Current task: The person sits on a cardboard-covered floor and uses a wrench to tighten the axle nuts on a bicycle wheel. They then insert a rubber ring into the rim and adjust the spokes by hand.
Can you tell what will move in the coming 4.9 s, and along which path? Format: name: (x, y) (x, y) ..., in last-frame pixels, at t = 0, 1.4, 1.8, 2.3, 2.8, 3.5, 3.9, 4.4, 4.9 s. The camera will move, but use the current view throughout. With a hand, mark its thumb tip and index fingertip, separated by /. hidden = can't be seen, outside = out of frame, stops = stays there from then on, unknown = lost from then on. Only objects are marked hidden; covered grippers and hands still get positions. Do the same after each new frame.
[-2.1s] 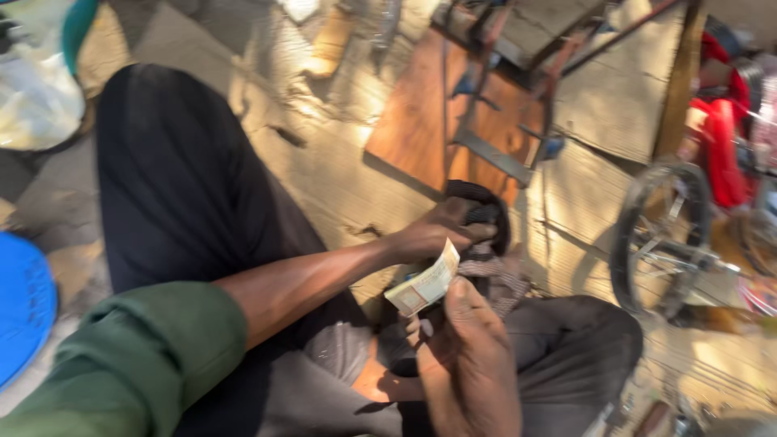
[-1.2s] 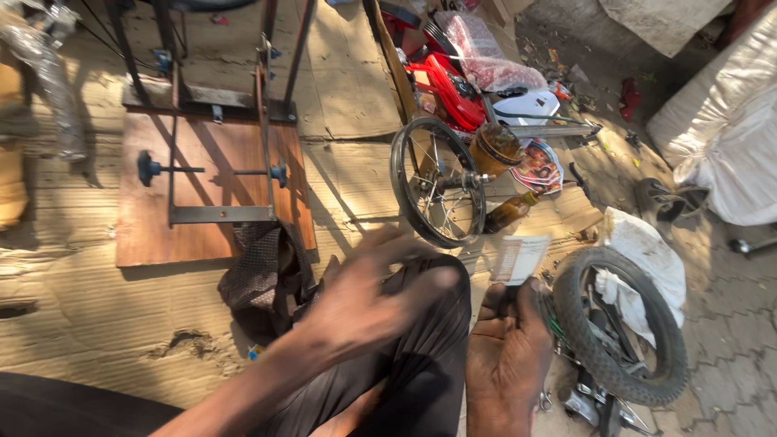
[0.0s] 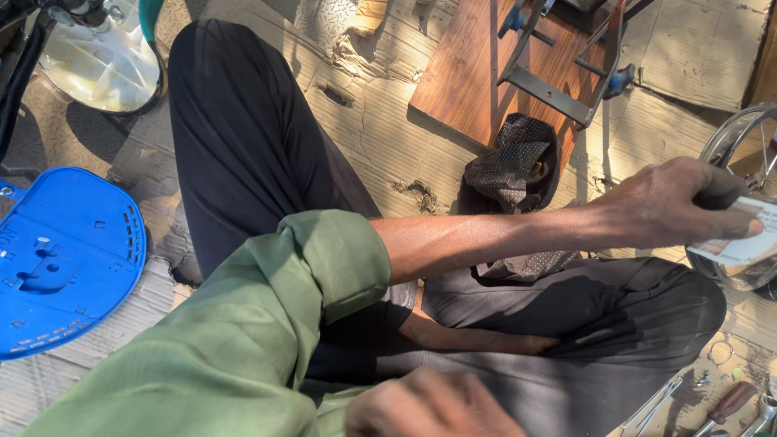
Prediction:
pale folded banknote: (741, 237) outside outside hidden hidden hidden hidden hidden hidden
dark dotted cloth: (516, 180) (516, 180) (516, 180) (533, 230) (559, 219) outside (733, 420) outside outside
metal truing stand on wooden base: (534, 61) (534, 61) (534, 61) (534, 61) (534, 61) (534, 61) (534, 61) (594, 27) outside
small black spoked wheel: (741, 188) (741, 188) (741, 188) (741, 188) (741, 188) (741, 188) (741, 188) (759, 207) (776, 195)
left hand: (748, 224)/(747, 203) outside/(769, 250) (743, 327)/(725, 300) (492, 241)/(515, 204) (493, 214)/(515, 197) (560, 248)/(560, 237) (492, 145)/(470, 138) (474, 76)/(483, 80) (472, 84)/(466, 95)
right hand: (372, 424)/(378, 416) outside outside unknown

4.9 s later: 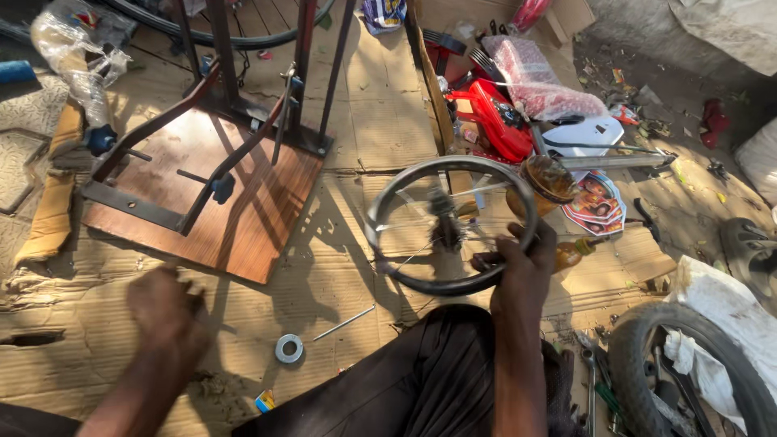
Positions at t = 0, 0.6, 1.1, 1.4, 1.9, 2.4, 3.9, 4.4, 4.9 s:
dark dotted cloth: (559, 388) (559, 388) (559, 388) (559, 388) (559, 388) (559, 388) (559, 388) outside outside
small black spoked wheel: (450, 226) (315, 251) (290, 227) (315, 210) (300, 191) (294, 195) (302, 199) (307, 203) (290, 187)
amber oil bottle: (568, 254) (568, 254) (568, 257) (634, 278) (623, 246) stops
left hand: (182, 246)/(192, 251) (282, 249)/(282, 255) (299, 185)/(275, 178) (351, 154)/(327, 153) (334, 125)/(304, 116) (337, 132)/(318, 132) (348, 135)/(311, 128) (343, 133)/(306, 124) (334, 118)/(320, 135)
right hand: (503, 245)/(522, 222) (429, 281)/(431, 272) (536, 257)/(573, 268) (600, 261)/(633, 273) (597, 235)/(632, 235) (388, 333)/(375, 314) (590, 245)/(593, 248) (545, 435)/(587, 416) outside

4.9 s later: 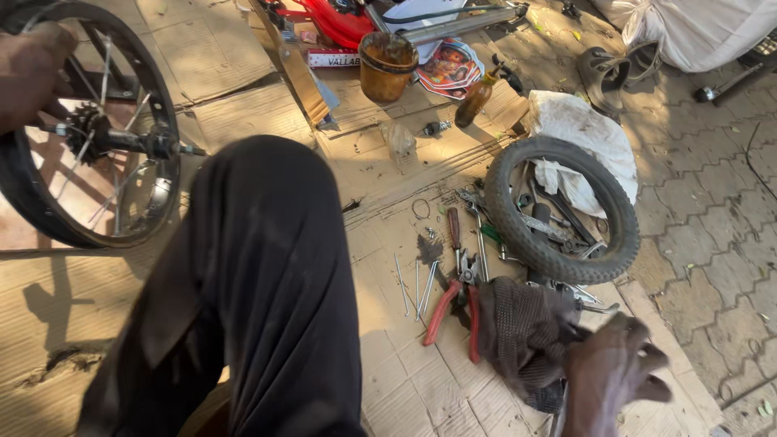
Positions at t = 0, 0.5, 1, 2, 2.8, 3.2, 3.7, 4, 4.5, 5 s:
small black spoked wheel: (87, 127) (93, 124) (79, 125) (174, 179) (159, 173) (159, 173) (168, 176) (168, 174) (177, 175) (166, 177)
bunch of metal spokes: (413, 289) (413, 289) (356, 231) (257, 128) hidden hidden hidden (255, 129) stops
left hand: (79, 27)/(86, 57) (57, 36)/(19, 18) (56, 32)/(30, 48) (90, 192)/(68, 203) (170, 166)/(156, 157) (171, 167)/(168, 161) (152, 159)/(172, 170) (179, 162)/(184, 173) (202, 166)/(197, 164) (179, 179)/(198, 185)
right hand: (576, 351)/(615, 327) (407, 292)/(416, 286) (421, 270)/(430, 266) (268, 118)/(272, 105) (205, 97)/(222, 96) (191, 103)/(204, 104) (199, 126)/(210, 118) (210, 159)/(207, 154) (220, 169)/(207, 161) (196, 169)/(185, 170)

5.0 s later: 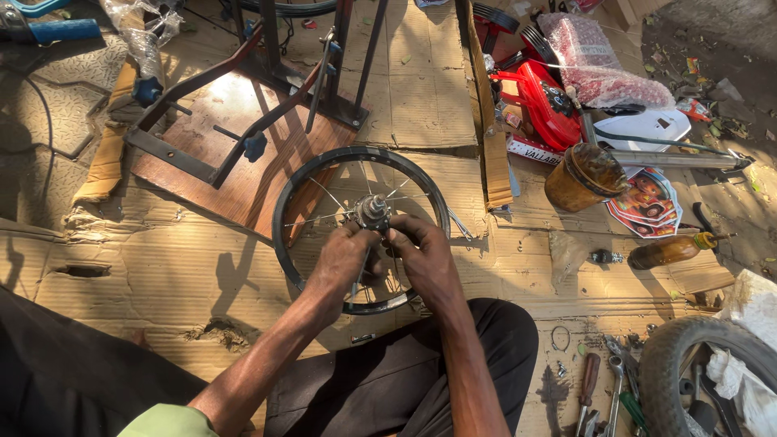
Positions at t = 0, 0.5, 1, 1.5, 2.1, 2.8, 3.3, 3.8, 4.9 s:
small black spoked wheel: (362, 229) (361, 231) (362, 231) (359, 221) (369, 207) (366, 201) (368, 204) (372, 200) (374, 199)
left hand: (373, 239)/(381, 244) (374, 241)/(371, 253) (374, 231)/(374, 237) (374, 221)/(368, 241) (391, 192)/(388, 232) (377, 177)/(383, 218) (390, 204)/(389, 224) (401, 219)/(400, 219) (391, 203)/(398, 217)
right hand: (389, 234)/(378, 228) (390, 233)/(386, 217) (391, 239)/(388, 235) (394, 204)/(395, 204) (421, 209)/(424, 223) (413, 201)/(424, 209) (418, 204)/(430, 212) (431, 260)/(429, 254) (463, 245)/(456, 244)

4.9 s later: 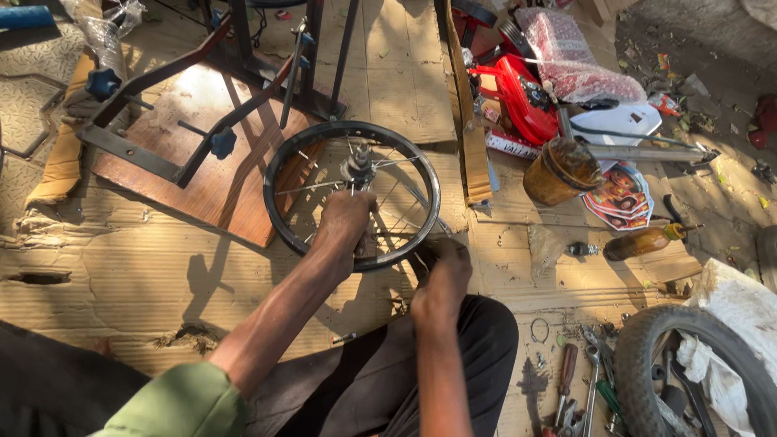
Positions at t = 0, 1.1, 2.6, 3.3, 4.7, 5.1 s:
small black spoked wheel: (352, 197) (346, 201) (382, 184) (372, 194) stops
bunch of metal spokes: (429, 210) (429, 210) (472, 124) (446, 115) (423, 237) (423, 237)
left hand: (369, 200)/(377, 214) (350, 209)/(347, 192) (351, 160)/(385, 183) (365, 169)/(384, 173) (357, 173)/(381, 181) (355, 169)/(381, 179)
right hand: (442, 241)/(435, 240) (478, 240)/(478, 239) (453, 144)/(450, 130) (448, 130)/(443, 130) (433, 166)/(452, 166) (419, 143)/(439, 145)

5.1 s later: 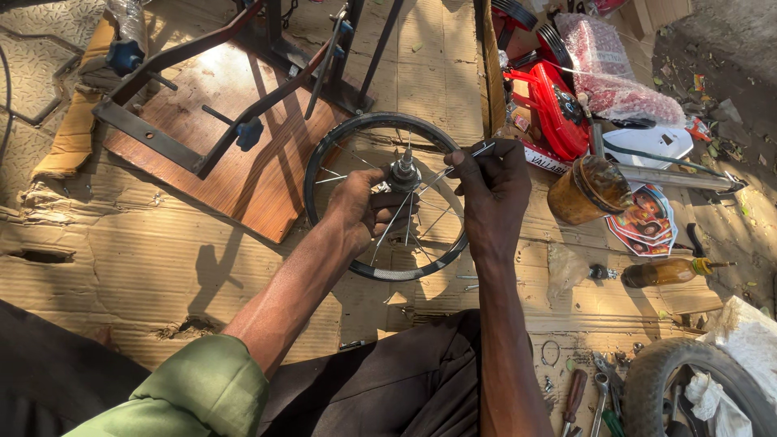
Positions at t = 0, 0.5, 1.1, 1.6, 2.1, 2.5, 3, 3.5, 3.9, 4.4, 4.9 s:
small black spoked wheel: (390, 197) (389, 197) (389, 196) (391, 198) (389, 196) (389, 196) (388, 196) (387, 196) (391, 197) (397, 203) (410, 195)
left hand: (379, 172)/(405, 184) (380, 174)/(404, 183) (386, 172)/(398, 182) (385, 180)/(392, 180) (384, 179)/(389, 177) (385, 179)/(391, 176) (382, 177)/(390, 182) (382, 175)/(390, 183) (389, 173)/(388, 169) (413, 163)/(415, 171) (428, 155)/(436, 164)
right hand: (455, 154)/(475, 158) (414, 169)/(415, 142) (438, 192)/(434, 183) (430, 179)/(444, 159) (433, 178)/(467, 137) (422, 169)/(444, 120) (403, 179)/(401, 152) (418, 184)/(423, 178) (392, 212)/(415, 179) (406, 234)/(422, 205) (453, 236)/(451, 215)

